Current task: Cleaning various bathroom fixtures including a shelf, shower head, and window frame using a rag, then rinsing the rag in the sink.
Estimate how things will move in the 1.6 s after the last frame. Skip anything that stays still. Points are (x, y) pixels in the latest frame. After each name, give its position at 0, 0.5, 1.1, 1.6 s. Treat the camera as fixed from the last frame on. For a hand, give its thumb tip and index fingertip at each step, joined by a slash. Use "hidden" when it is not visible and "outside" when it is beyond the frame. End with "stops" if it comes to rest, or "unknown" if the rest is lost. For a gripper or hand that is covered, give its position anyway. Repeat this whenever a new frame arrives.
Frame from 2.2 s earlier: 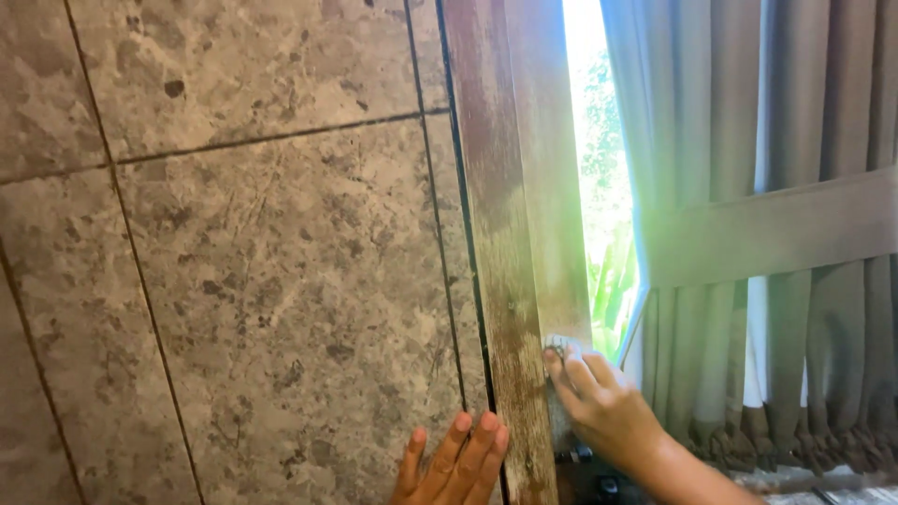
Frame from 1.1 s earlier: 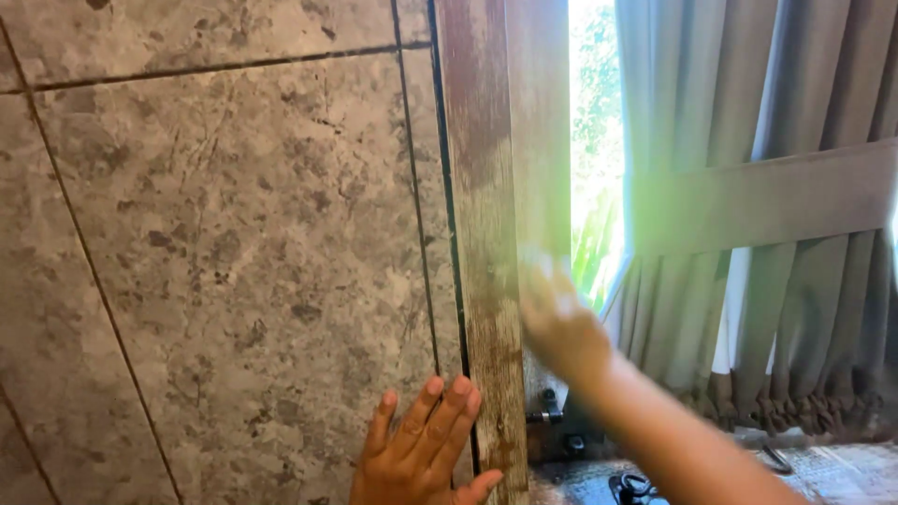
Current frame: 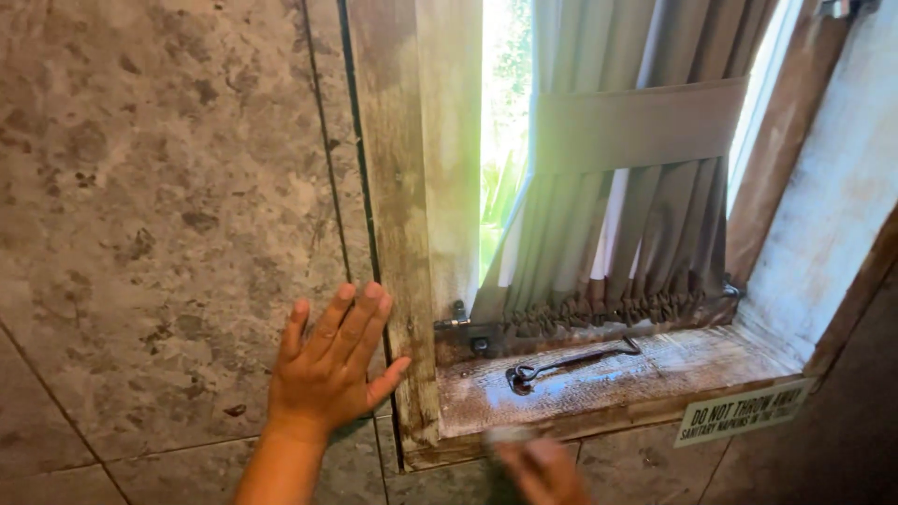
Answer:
grey-green striped rag: (508, 438) (513, 429) (587, 378) (478, 403)
right hand: (517, 455)/(516, 445) (533, 446)/(525, 425) (579, 386)/(577, 377) (500, 415)/(493, 400)

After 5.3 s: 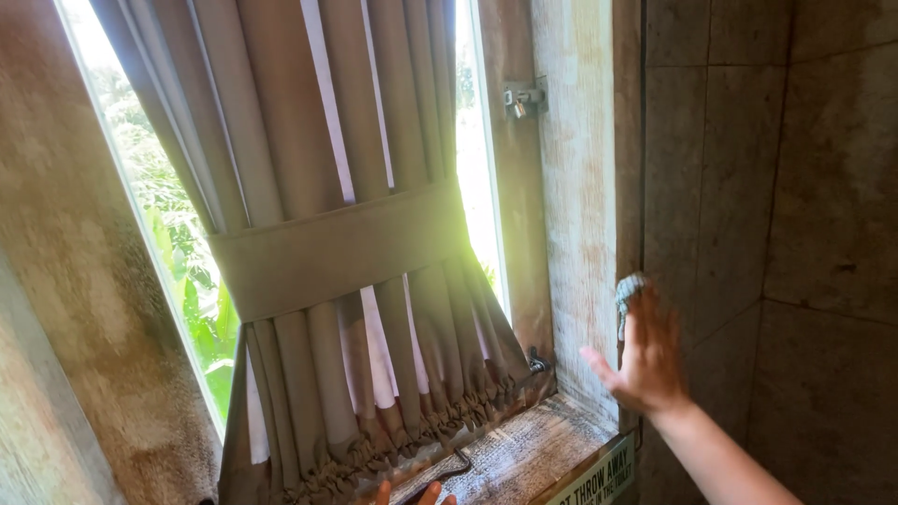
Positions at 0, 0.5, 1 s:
grey-green striped rag: (629, 295) (628, 283) (613, 232)
right hand: (583, 336)/(638, 269) (591, 332)/(635, 274) (613, 260)/(611, 256)

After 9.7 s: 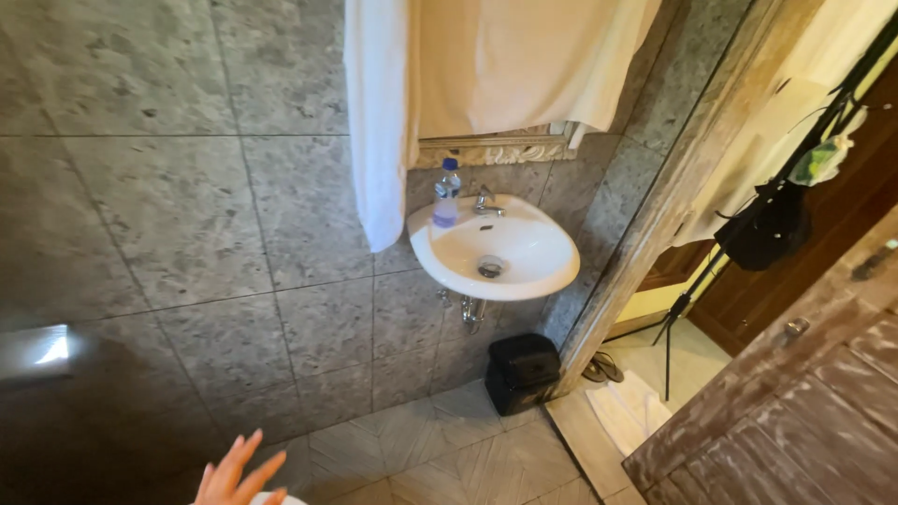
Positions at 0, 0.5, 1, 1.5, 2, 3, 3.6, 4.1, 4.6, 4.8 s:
grey-green striped rag: hidden (615, 309) (522, 269) (510, 247) (498, 249) (472, 253) (471, 245) (482, 256) (482, 257) (471, 267)
left hand: (280, 493)/(282, 456) (465, 285)/(470, 272) (518, 221)/(514, 222) (499, 232)/(490, 225) (454, 258)/(464, 262) (471, 244)/(469, 235) (481, 253)/(474, 232) (496, 266)/(490, 264) (476, 266)/(472, 266) (479, 273)/(462, 278)

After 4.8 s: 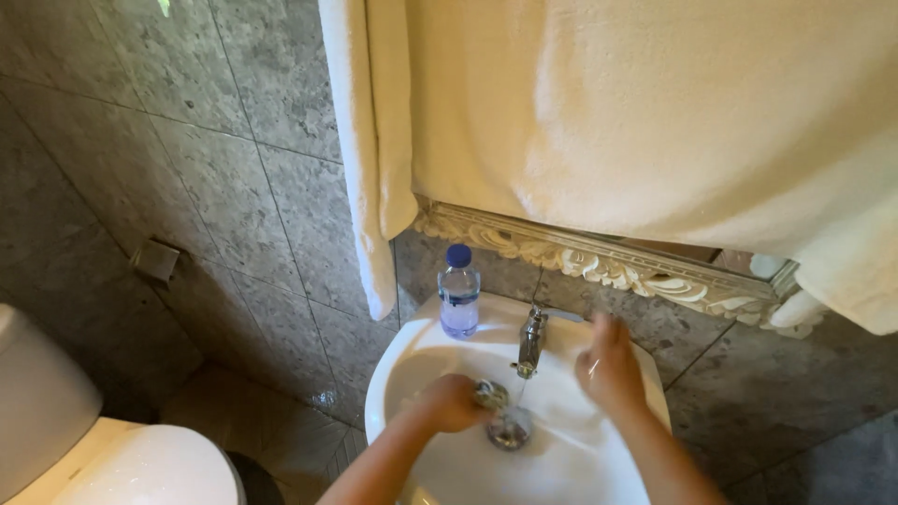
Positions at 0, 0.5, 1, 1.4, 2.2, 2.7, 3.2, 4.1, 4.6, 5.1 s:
grey-green striped rag: (490, 397) (461, 393) hidden hidden (553, 428) (555, 416) (576, 399) (697, 346) (767, 315) hidden
chrome tap lever: (554, 313) (539, 309) (533, 299) stops
left hand: (490, 416)/(469, 405) (469, 412)/(455, 417) (559, 482)/(528, 469) (582, 431)/(567, 429) (564, 463)/(549, 413) (549, 438)/(530, 415) (532, 359)/(537, 376) (601, 420)/(589, 419) (598, 422)/(586, 421) (592, 424)/(579, 424)
right hand: (585, 353)/(593, 322) (541, 351)/(552, 315) (545, 428)/(534, 419) (591, 403)/(597, 406) (567, 445)/(560, 434) (575, 433)/(579, 436) (634, 444)/(625, 423) (793, 311)/(820, 292) (799, 307)/(830, 287) (792, 329)/(815, 309)

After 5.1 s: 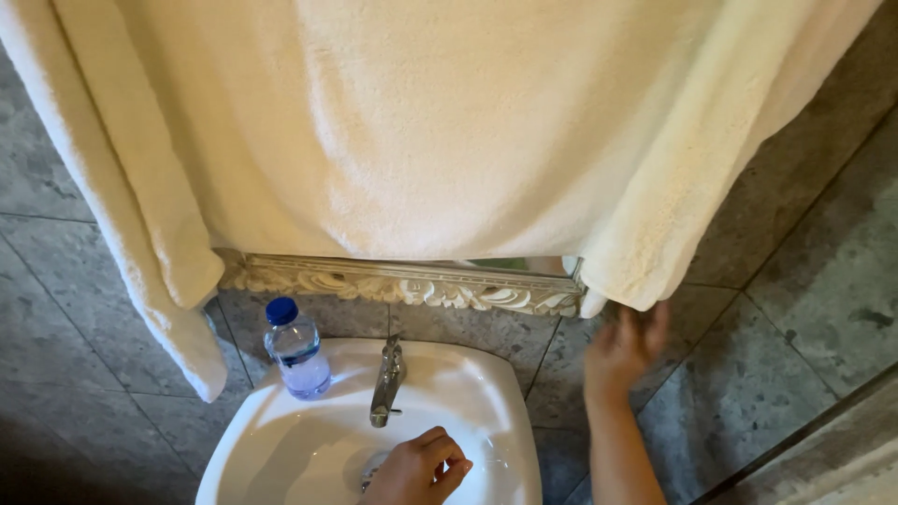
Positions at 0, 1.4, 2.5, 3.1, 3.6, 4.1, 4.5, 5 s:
grey-green striped rag: hidden (556, 334) (548, 313) (517, 304) (517, 311) (503, 317) (512, 310) (477, 318)
left hand: (467, 466)/(456, 468) (465, 480)/(453, 481) (415, 455)/(411, 451) (236, 369)/(231, 366) (238, 372)/(235, 371) (237, 371)/(233, 370) (231, 376)/(229, 376) (223, 384)/(222, 381)
right hand: (612, 325)/(623, 305) (571, 335)/(575, 318) (554, 322)/(565, 305) (526, 309)/(536, 297) (525, 316)/(532, 307) (507, 322)/(515, 304) (512, 317)/(521, 299) (484, 327)/(490, 310)

